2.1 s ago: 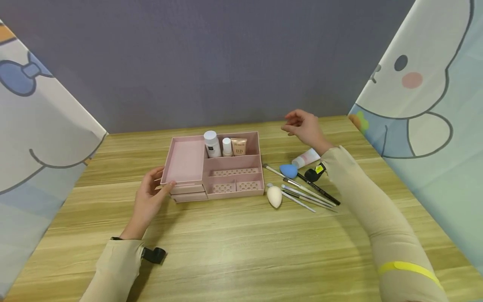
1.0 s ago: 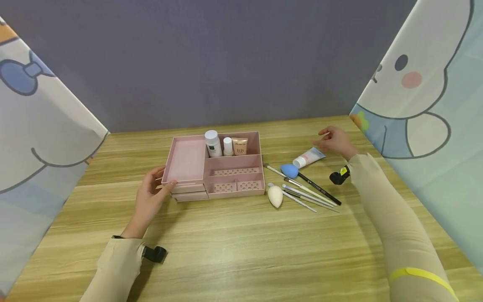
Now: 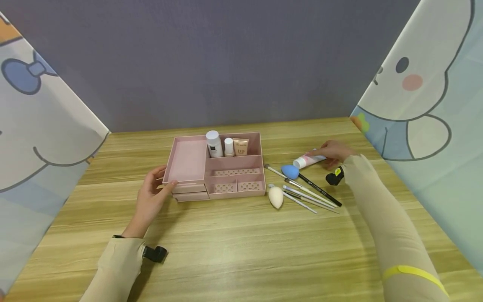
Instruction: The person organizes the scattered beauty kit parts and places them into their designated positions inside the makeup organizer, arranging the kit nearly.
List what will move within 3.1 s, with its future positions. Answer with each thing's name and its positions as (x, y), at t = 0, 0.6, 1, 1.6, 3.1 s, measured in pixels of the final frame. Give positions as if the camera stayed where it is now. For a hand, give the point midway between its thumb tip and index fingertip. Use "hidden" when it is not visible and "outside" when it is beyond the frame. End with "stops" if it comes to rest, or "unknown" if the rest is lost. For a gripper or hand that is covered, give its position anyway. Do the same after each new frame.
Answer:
white tube with blue end and pink label: (309, 159) (308, 160) (307, 160) (307, 156) (294, 140)
right hand: (317, 156) (316, 151) (315, 148) (316, 141) (300, 122)

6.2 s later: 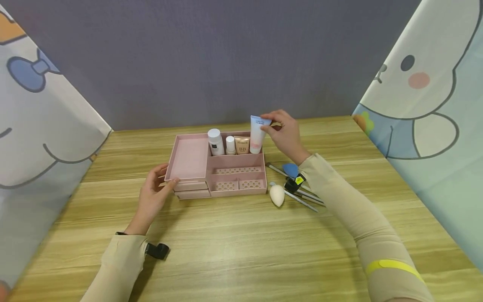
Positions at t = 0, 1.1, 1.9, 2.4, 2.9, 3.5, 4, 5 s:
white tube with blue end and pink label: (257, 135) (255, 142) stops
right hand: (261, 120) (255, 132) (254, 140) (256, 138) (263, 134) (275, 138) (292, 148) (313, 178)

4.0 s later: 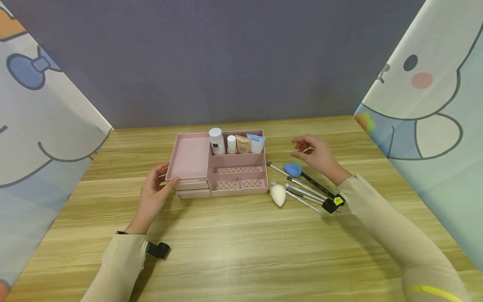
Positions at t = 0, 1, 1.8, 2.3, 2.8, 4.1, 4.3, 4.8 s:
black makeup pencil: (321, 188) (321, 188) (323, 189) (323, 188) (325, 178) (289, 173) (280, 171) (265, 167)
right hand: (294, 148) (315, 179) (314, 184) (315, 183) (319, 172) (280, 168) (272, 167) (257, 166)

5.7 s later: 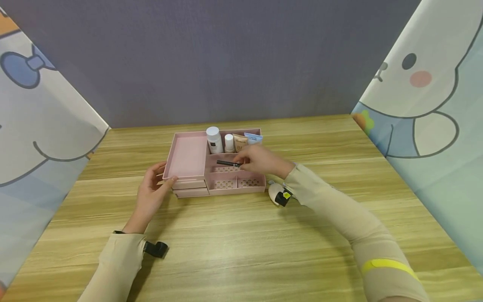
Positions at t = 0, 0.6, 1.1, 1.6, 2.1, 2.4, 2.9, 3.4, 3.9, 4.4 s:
black makeup pencil: (241, 165) (233, 168) (232, 169) (229, 169) (232, 169) stops
right hand: (236, 166) (228, 169) (228, 169) (229, 169) (234, 164) (241, 161) (257, 159) (274, 159) (287, 162) (290, 166)

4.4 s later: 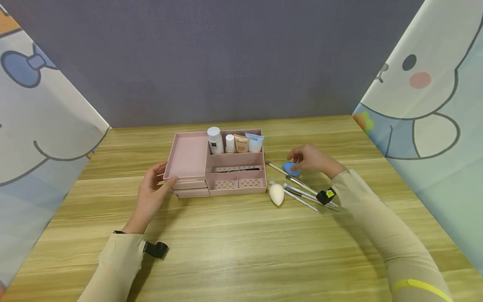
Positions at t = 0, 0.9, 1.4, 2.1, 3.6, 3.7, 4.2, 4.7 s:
blue makeup sponge: (291, 169) (292, 169) (292, 167) (287, 166) (261, 171) (258, 172) (245, 177) (233, 180)
right hand: (291, 167) (293, 169) (293, 167) (289, 165) (261, 171) (258, 173) (243, 179) (230, 182)

